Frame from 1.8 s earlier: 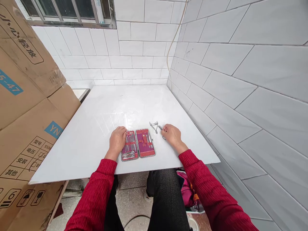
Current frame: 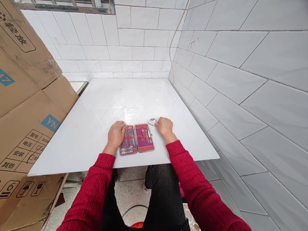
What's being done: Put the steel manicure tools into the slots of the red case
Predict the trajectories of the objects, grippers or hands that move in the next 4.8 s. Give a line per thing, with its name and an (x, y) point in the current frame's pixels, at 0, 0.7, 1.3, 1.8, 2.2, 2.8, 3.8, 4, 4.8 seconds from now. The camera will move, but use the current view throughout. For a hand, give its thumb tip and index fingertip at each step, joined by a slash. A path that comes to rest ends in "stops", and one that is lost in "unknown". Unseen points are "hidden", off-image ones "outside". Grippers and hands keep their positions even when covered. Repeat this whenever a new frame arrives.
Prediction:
steel cuticle nipper: (152, 121) (150, 120) (143, 125) (140, 128) (146, 124) (153, 122) (146, 121) (146, 121) (142, 128)
left hand: (124, 127)/(128, 128) (123, 126)/(127, 126) (142, 122)/(142, 129) (133, 125)/(134, 130) (124, 130)/(127, 130) (124, 130)/(127, 130) (141, 132)/(143, 131) (144, 133)/(145, 130) (144, 134)/(145, 136)
right hand: (158, 123)/(159, 124) (155, 123)/(155, 124) (146, 126)/(143, 119) (143, 124)/(141, 119) (149, 121)/(146, 116) (159, 121)/(156, 117) (150, 117)/(149, 114) (150, 118)/(148, 114) (147, 121)/(144, 120)

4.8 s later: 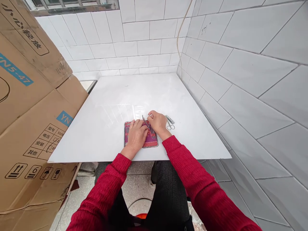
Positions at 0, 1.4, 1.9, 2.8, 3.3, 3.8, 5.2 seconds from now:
small steel nail clipper: (169, 120) (169, 120) (155, 117) (154, 117) (152, 119) (144, 123) (143, 122)
left hand: (147, 129)/(148, 131) (141, 125)/(143, 127) (137, 126)/(141, 127) (140, 126)/(144, 126) (139, 126)/(144, 127) (138, 128)/(143, 128) (140, 126)/(145, 125)
right hand: (151, 117)/(148, 115) (151, 121)/(149, 123) (158, 116)/(155, 115) (158, 119)/(157, 121) (155, 120)/(155, 121) (149, 123)/(149, 125) (146, 122)/(147, 127)

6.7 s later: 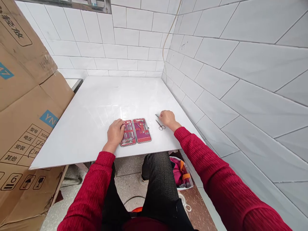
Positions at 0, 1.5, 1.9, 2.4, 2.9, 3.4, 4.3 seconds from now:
large steel nail clipper: (158, 116) (138, 133) stops
right hand: (161, 117)/(161, 118) (140, 135)/(141, 136) (139, 134)/(141, 133) (135, 132)/(136, 133) (141, 125)/(140, 124) (149, 125)/(148, 126) (150, 125)/(148, 125)

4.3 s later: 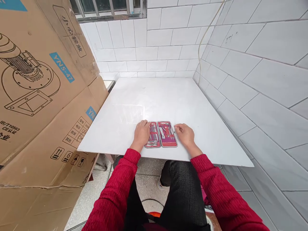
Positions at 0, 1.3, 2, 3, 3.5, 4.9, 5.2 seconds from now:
right hand: (177, 128)/(174, 128) (176, 129)/(174, 130) (176, 129)/(174, 129) (178, 128)/(175, 128) (190, 134)/(190, 135) (189, 138)/(189, 139) (194, 138)/(194, 138)

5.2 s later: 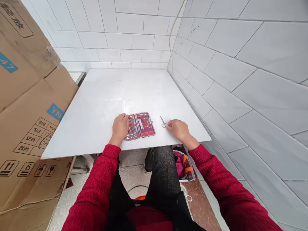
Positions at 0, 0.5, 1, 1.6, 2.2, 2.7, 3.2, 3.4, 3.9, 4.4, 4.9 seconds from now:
small steel scissors: (164, 123) (164, 122) (158, 128) (149, 131) (149, 131) (148, 127) stops
left hand: (128, 119)/(131, 117) (127, 119)/(131, 117) (127, 120)/(131, 118) (127, 120)/(130, 118) (126, 122)/(129, 121) (127, 137)/(126, 131) (130, 141)/(127, 132) (130, 139)/(128, 132) (131, 136)/(129, 130) (132, 137)/(129, 130) (129, 139)/(128, 133)
right hand: (168, 125)/(169, 125) (166, 125)/(167, 126) (160, 131)/(162, 133) (151, 137)/(153, 138) (148, 134)/(150, 138) (149, 139)/(150, 139) (151, 135)/(151, 137) (151, 134)/(150, 136) (150, 133)/(149, 131) stops

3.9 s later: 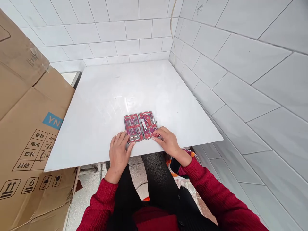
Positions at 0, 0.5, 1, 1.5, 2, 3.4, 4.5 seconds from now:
wide steel nail clipper: (135, 138) (135, 138) (135, 138) (135, 138) (134, 138) (107, 140) (108, 137)
left hand: (133, 143)/(131, 136) (134, 144)/(131, 136) (131, 147)/(130, 140) (130, 148)/(131, 141) (130, 148)/(131, 142) (128, 150)/(130, 147) (133, 149)/(135, 147)
right hand: (154, 138)/(153, 135) (154, 139)/(153, 136) (156, 137)/(154, 135) (156, 137)/(154, 136) (135, 140)/(136, 138) (112, 141)/(114, 140) (130, 127)/(132, 124)

